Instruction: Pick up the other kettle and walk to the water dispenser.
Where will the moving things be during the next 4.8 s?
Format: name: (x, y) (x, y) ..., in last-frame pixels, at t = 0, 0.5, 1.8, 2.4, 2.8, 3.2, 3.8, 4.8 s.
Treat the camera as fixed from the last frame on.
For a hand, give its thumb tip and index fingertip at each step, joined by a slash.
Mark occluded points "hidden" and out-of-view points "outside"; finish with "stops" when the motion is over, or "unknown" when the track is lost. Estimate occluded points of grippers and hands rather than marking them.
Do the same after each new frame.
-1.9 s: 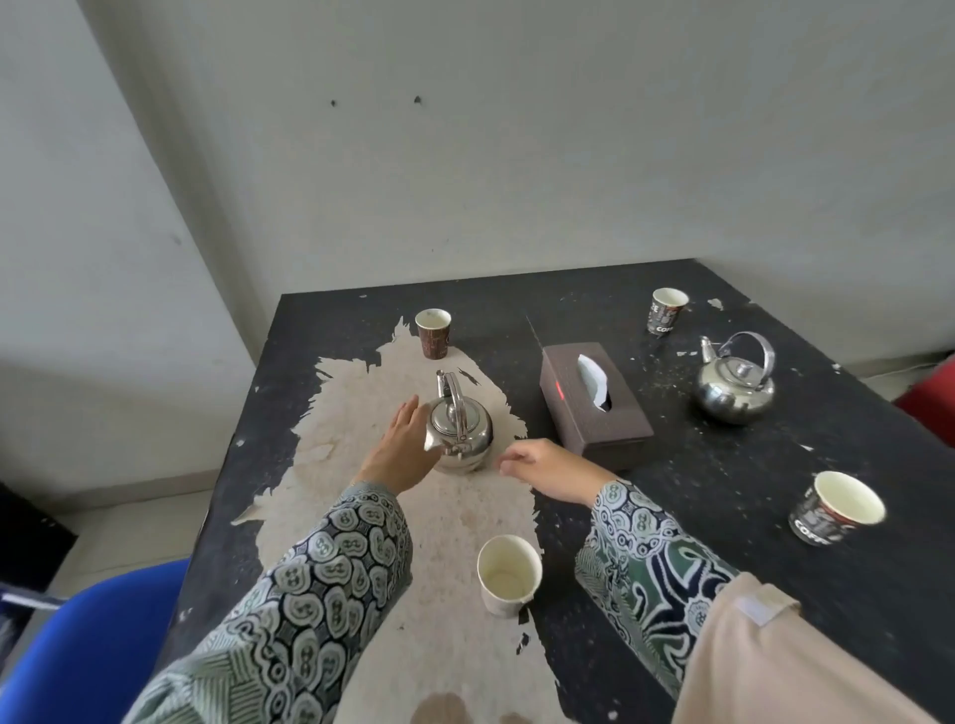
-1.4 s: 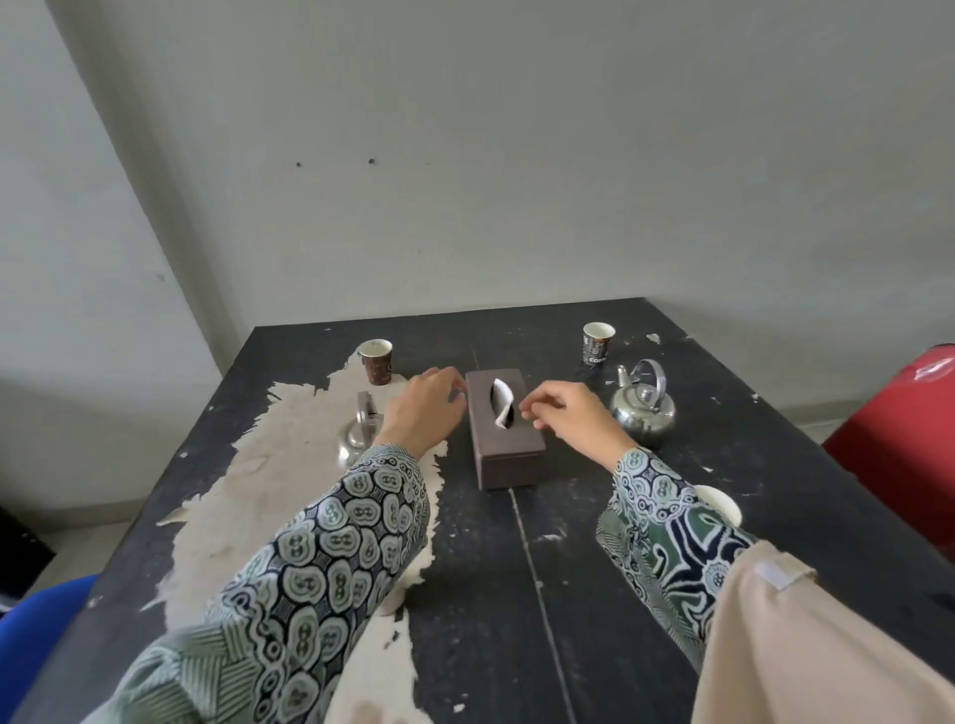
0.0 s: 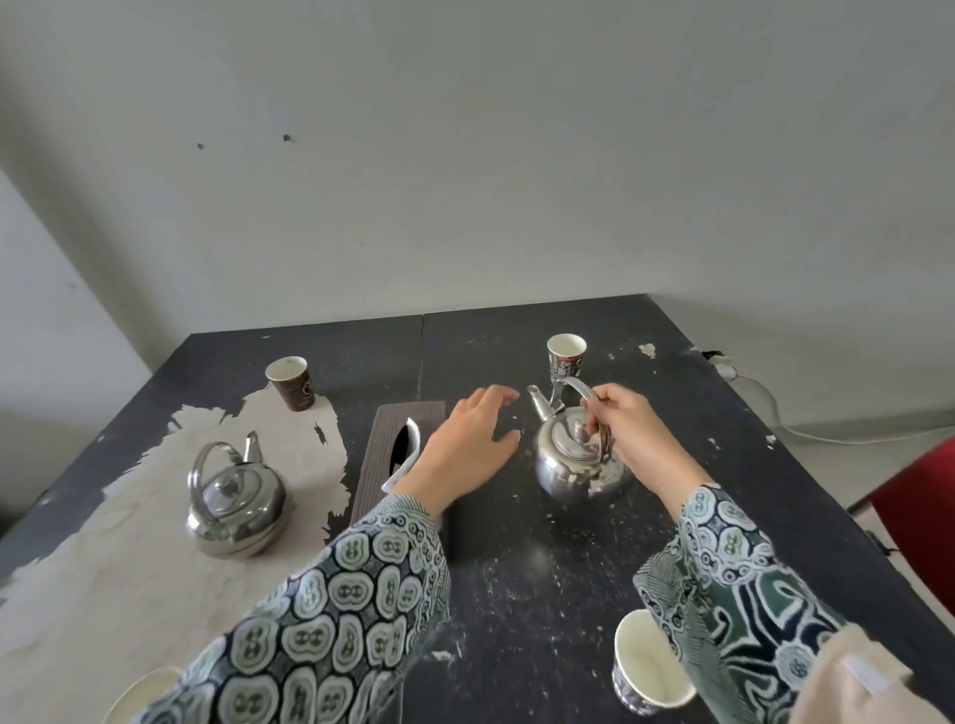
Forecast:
stainless steel kettle: (579, 457) (338, 570) hidden hidden hidden outside outside outside
round steel kettle lid: (579, 433) (307, 529) hidden hidden hidden outside outside outside
left hand: (518, 426)/(518, 388) (197, 481)/(223, 445) unknown
right hand: (587, 402)/(577, 413) (261, 441)/(233, 478) unknown

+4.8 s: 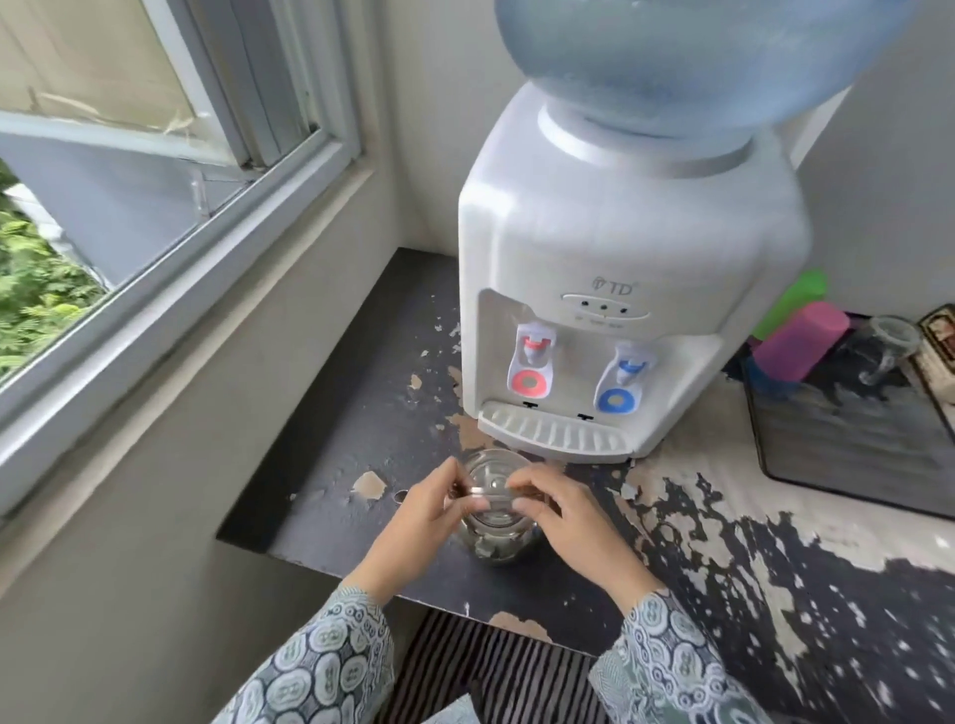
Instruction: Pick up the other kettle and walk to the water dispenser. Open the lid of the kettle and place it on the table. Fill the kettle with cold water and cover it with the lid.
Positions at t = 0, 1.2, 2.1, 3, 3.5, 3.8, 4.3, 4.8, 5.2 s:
stainless steel kettle: (497, 512) (493, 510) (496, 508) (499, 507) (496, 509) (553, 477) (597, 451) (604, 446) (611, 445)
round steel kettle lid: (497, 490) (493, 486) (496, 484) (589, 536) stops
blue dispenser tap lever: (618, 393) (618, 393) (618, 393) (618, 393) (618, 393) (618, 393) (618, 393) (618, 398) (647, 392)
left hand: (485, 500)/(468, 504) (513, 514)/(483, 442) (524, 521)/(486, 453) (525, 526)/(486, 447) (492, 561)/(462, 448) (546, 534)/(513, 418) (592, 494)/(561, 401) (606, 482)/(570, 371) (605, 482)/(565, 365)
right hand: (512, 506)/(501, 498) (473, 476)/(491, 468) (480, 461)/(504, 485) (578, 538)/(597, 527) (520, 505)/(536, 468) (585, 468)/(596, 445) (632, 431)/(636, 418) (625, 412)/(629, 420) (679, 385)/(663, 415)

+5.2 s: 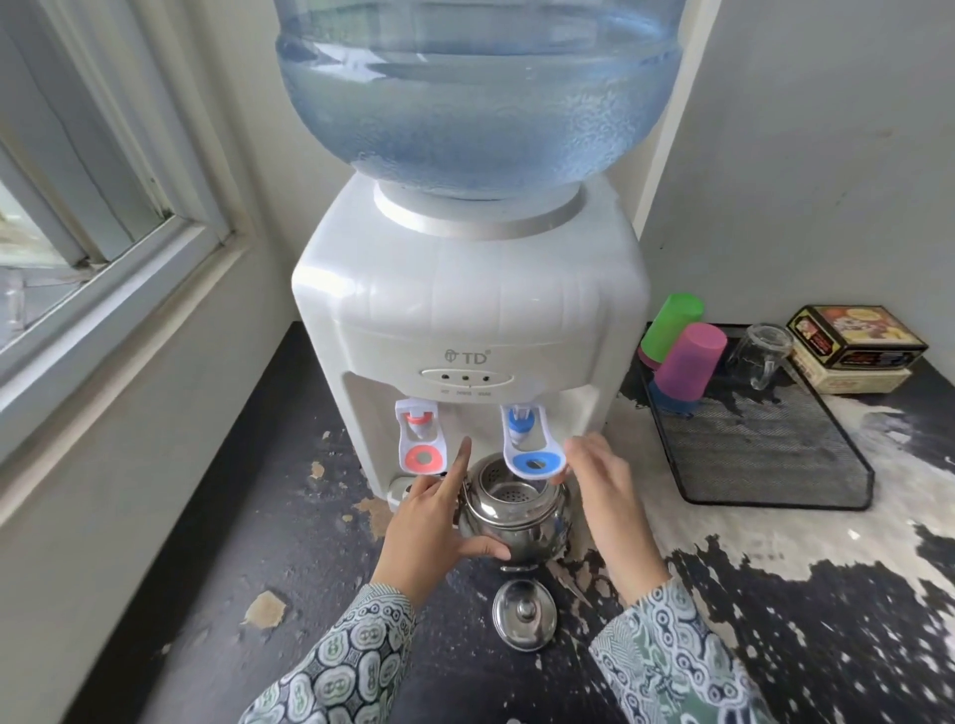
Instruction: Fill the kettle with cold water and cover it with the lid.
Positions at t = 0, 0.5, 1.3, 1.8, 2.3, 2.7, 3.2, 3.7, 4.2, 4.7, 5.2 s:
right hand: (565, 441)/(554, 477) (546, 489)/(547, 460) (547, 489)/(548, 463) (547, 490)/(548, 465) (547, 491)/(547, 467) (547, 490)/(546, 467) (561, 478)/(547, 476) (555, 453)/(555, 480) (551, 456)/(548, 484) (554, 471)/(549, 491) (536, 482)/(536, 485)

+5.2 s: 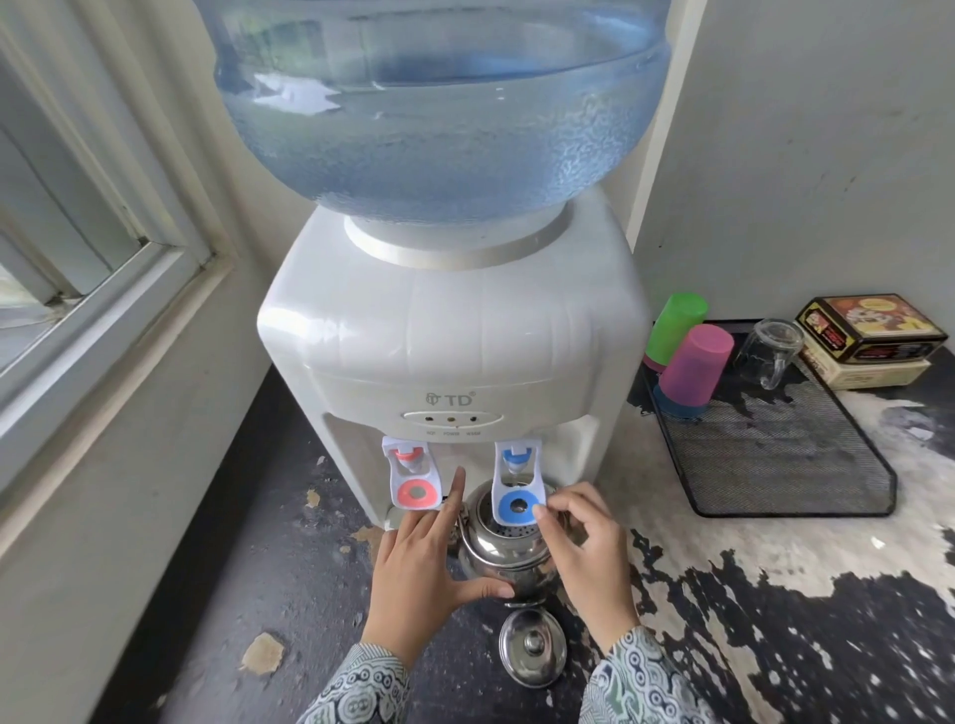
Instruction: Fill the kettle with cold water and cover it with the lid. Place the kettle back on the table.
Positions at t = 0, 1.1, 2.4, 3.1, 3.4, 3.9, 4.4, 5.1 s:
stainless steel kettle: (512, 543) (474, 575) (386, 635) (378, 637) (383, 635) (379, 634) (371, 646) outside
round steel kettle lid: (533, 646) (533, 646) (519, 640) (386, 608) (390, 610) (385, 614) (381, 622) outside
left hand: (516, 604)/(452, 467) (477, 659)/(431, 549) (371, 708)/(353, 601) (373, 704)/(359, 589) (374, 696)/(363, 581) (366, 695)/(364, 579) (349, 594)/(361, 595) (584, 703)/outside
right hand: (537, 512)/(537, 516) (499, 598)/(517, 549) (513, 638)/(535, 637) (373, 623)/(392, 597) (377, 631)/(387, 592) (375, 638)/(381, 600) (404, 584)/(396, 598) outside

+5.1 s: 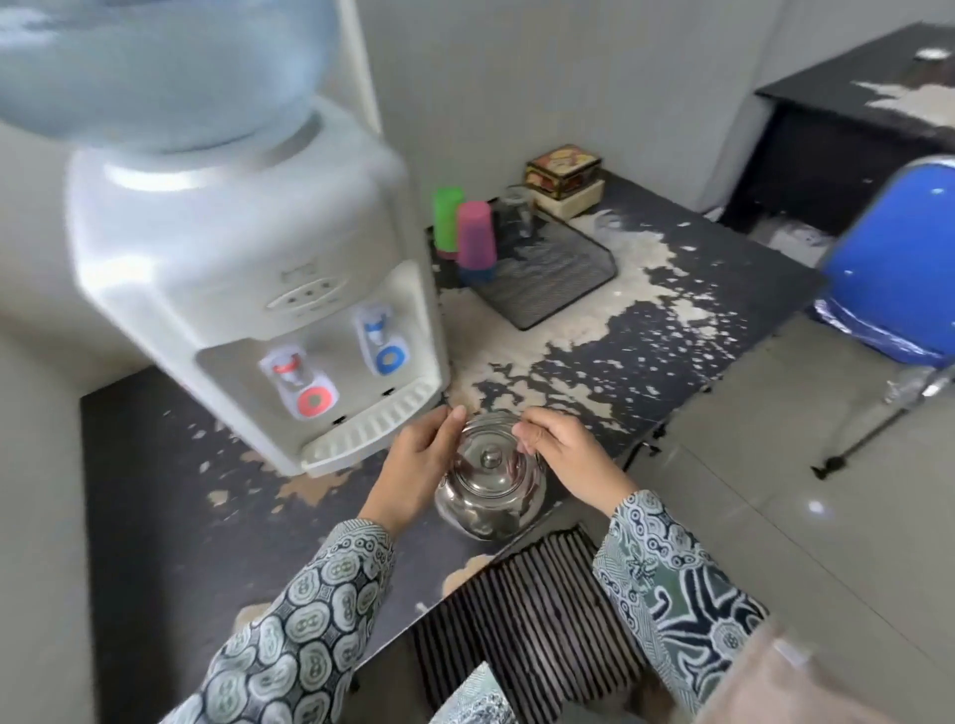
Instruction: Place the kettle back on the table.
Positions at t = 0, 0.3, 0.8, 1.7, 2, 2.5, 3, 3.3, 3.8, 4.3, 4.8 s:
stainless steel kettle: (489, 481) (776, 446) outside outside outside outside outside outside outside outside outside
round steel kettle lid: (489, 461) (834, 422) outside outside outside outside outside outside outside outside outside
left hand: (482, 407)/(474, 444) (770, 357)/(749, 399) outside outside outside outside outside outside outside outside outside
right hand: (525, 422)/(535, 448) (810, 395)/(826, 421) outside outside outside outside outside outside outside outside outside

